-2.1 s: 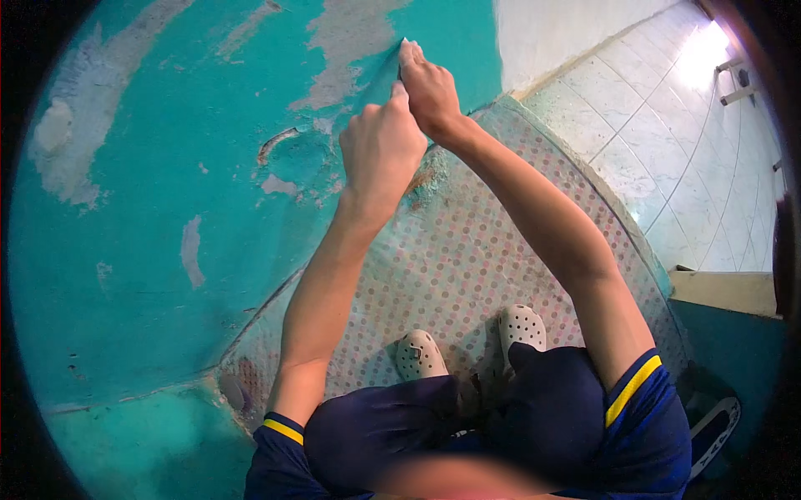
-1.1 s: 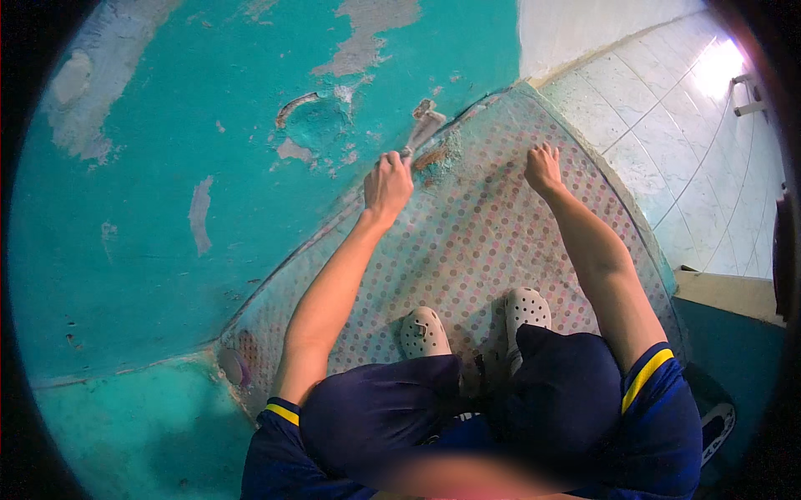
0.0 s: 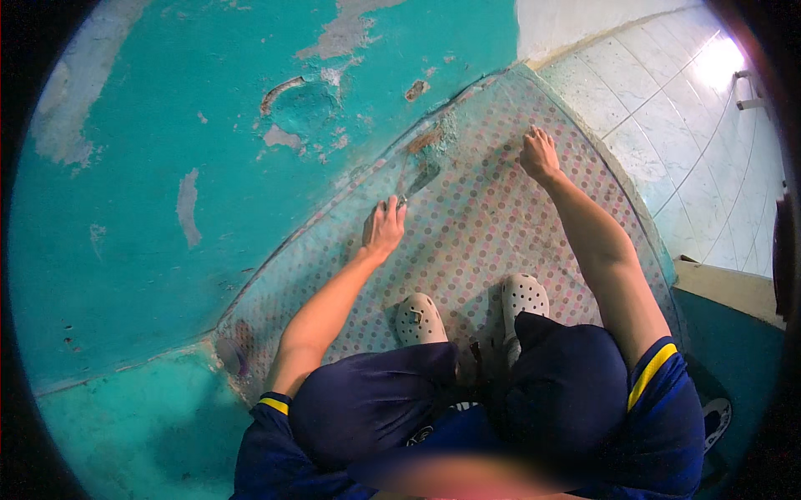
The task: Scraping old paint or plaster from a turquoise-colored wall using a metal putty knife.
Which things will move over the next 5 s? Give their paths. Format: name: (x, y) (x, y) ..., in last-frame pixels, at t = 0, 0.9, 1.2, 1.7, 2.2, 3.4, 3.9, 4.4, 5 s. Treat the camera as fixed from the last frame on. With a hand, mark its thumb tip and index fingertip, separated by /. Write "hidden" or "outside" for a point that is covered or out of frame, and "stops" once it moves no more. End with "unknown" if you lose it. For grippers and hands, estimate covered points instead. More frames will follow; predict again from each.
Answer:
metal putty knife: (412, 190) (416, 175) (422, 182) (434, 189) (409, 192) (414, 144) (397, 155) (405, 193) (454, 179)
left hand: (401, 209)/(393, 197) (414, 192)/(416, 179) (414, 206)/(418, 190) (429, 226)/(428, 192) (417, 178)/(422, 165) (411, 138)/(406, 139) (399, 153)/(398, 149) (409, 214)/(403, 191) (470, 188)/(461, 183)
right hand: (523, 154)/(527, 141) (515, 143)/(514, 131) (525, 146)/(526, 135) (521, 147)/(522, 125) (536, 148)/(538, 127) (508, 135)/(510, 115) (504, 147)/(505, 135) (519, 152)/(520, 140) (508, 149)/(509, 138)

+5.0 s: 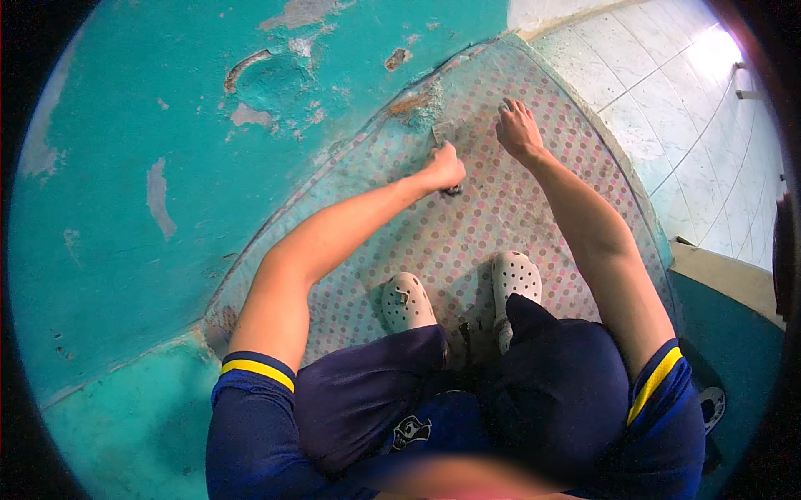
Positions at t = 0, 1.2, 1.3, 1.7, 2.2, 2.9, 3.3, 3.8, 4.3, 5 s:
metal putty knife: (443, 152) (442, 209) (459, 195) (453, 157) (450, 141) (461, 106) (511, 101) (510, 76) (474, 95) (503, 71)
left hand: (459, 162)/(450, 157) (442, 238)/(443, 209) (463, 227)/(457, 211) (458, 169)/(453, 159) (456, 160)/(453, 152) (467, 128)/(449, 109) (470, 161)/(463, 160) (416, 211)/(418, 212) (434, 205)/(434, 206) (419, 225)/(418, 227)
right hand: (499, 122)/(501, 110) (507, 116)/(509, 107) (522, 122)/(522, 110) (509, 116)/(516, 89) (516, 118)/(523, 95) (471, 109)/(475, 126) (506, 95)/(506, 110) (505, 79)/(513, 82) (483, 110)/(486, 100) (507, 81)/(510, 66)

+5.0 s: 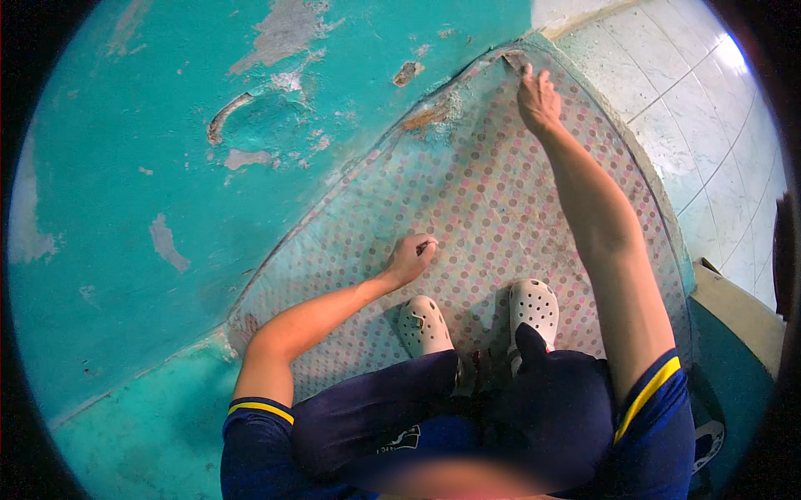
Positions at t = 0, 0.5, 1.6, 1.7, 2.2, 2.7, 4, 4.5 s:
metal putty knife: (524, 74) (477, 101) (502, 102) (500, 110) (404, 131) (288, 103) (342, 71) (336, 67)
left hand: (434, 244)/(434, 245) (456, 236)/(458, 235) (457, 267)/(456, 265) (456, 273)/(453, 271) (394, 166)/(404, 166) (281, 140)/(285, 105) (329, 102)/(320, 93) (332, 92)/(325, 89)
right hand: (529, 85)/(532, 68) (488, 116)/(488, 97) (513, 115)/(515, 116) (508, 120)/(513, 126) (412, 122)/(406, 126) (318, 103)/(316, 38) (361, 39)/outside (357, 44)/(349, 8)

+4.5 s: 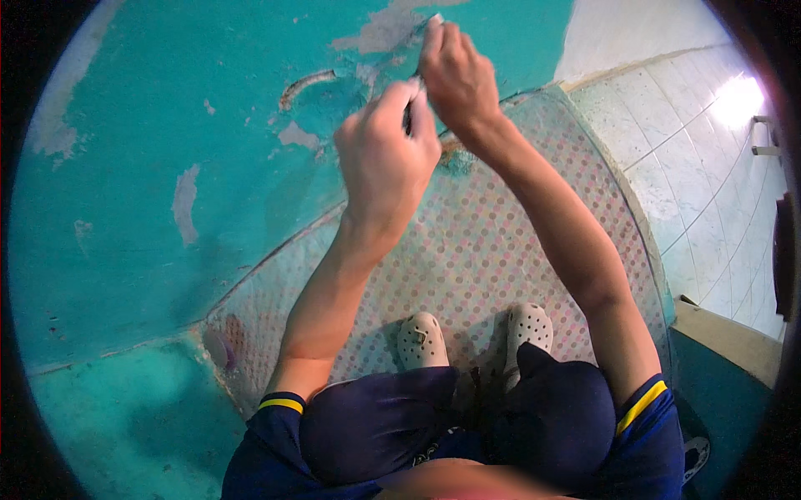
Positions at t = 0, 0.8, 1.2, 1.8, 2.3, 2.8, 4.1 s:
metal putty knife: (421, 77) (422, 87) (430, 78) (433, 80) (448, 70) (426, 83) (413, 97)
left hand: (426, 95)/(419, 90) (413, 106)/(409, 96) (425, 98)/(420, 89) (434, 107)/(430, 99) (449, 94)/(447, 89) (435, 101)/(429, 96) (419, 115)/(412, 111)
right hand: (432, 65)/(436, 32) (427, 78)/(431, 37) (436, 60)/(445, 21) (442, 70)/(443, 30) (456, 60)/(461, 20) (437, 67)/(447, 29) (427, 72)/(426, 34)

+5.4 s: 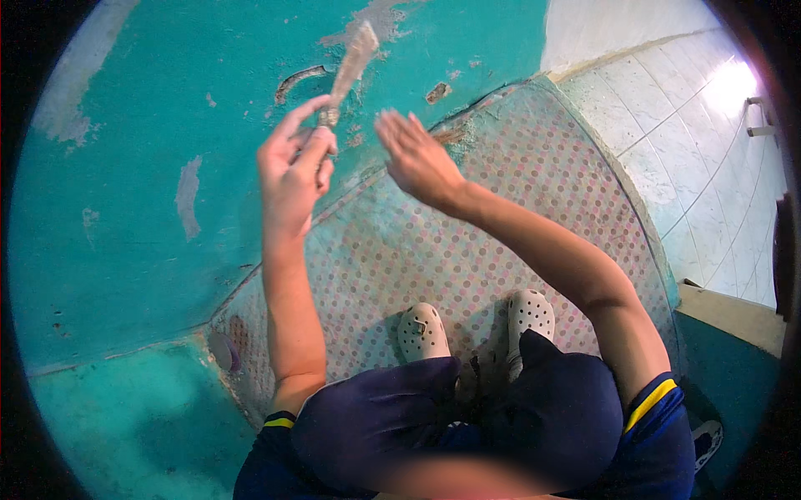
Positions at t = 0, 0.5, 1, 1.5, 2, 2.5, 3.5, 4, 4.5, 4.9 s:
metal putty knife: (338, 94) (348, 39) (216, 16) outside outside outside hidden hidden hidden hidden
left hand: (330, 130)/(329, 101) (327, 68)/(350, 31) (190, 60)/(200, 20) outside (277, 27)/outside (254, 24)/(262, 2) unknown
right hand: (392, 158)/(380, 126) (436, 157)/(435, 156) (420, 155)/(414, 146) (457, 149)/(468, 146) (437, 150)/(451, 144) (430, 140)/(440, 135) outside unknown

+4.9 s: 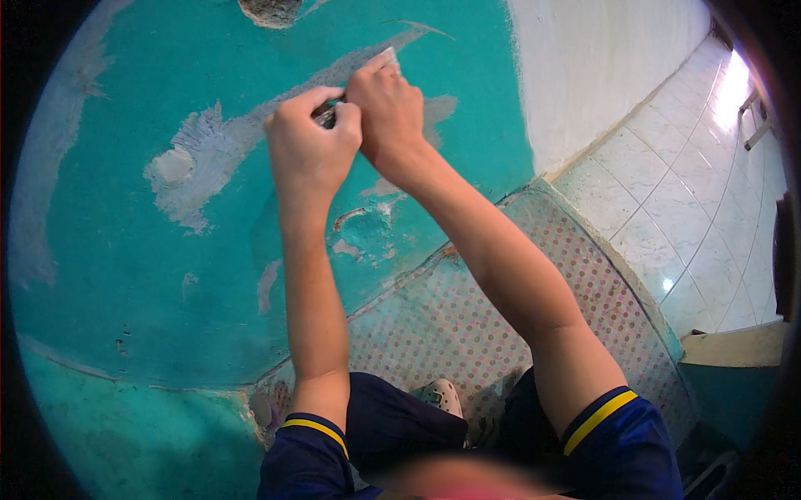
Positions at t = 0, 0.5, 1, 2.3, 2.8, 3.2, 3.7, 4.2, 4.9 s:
metal putty knife: (349, 92) (374, 101) (368, 86) (379, 79) (382, 90) (384, 85) (393, 88) (381, 89) (382, 81)
left hand: (339, 104)/(339, 96) (366, 113)/(370, 100) (363, 92)/(370, 81) (390, 73)/(386, 75) (387, 98)/(376, 89) (396, 91)/(393, 93) (390, 95)/(391, 99) (380, 92)/(385, 99) (377, 91)/(378, 90)
right hand: (360, 97)/(386, 58) (378, 94)/(402, 65) (382, 92)/(390, 90) (389, 65)/(405, 67) (393, 83)/(402, 79) (398, 85)/(405, 76) (409, 69)/(420, 62) (400, 83)/(415, 72) (404, 75)/(414, 45)

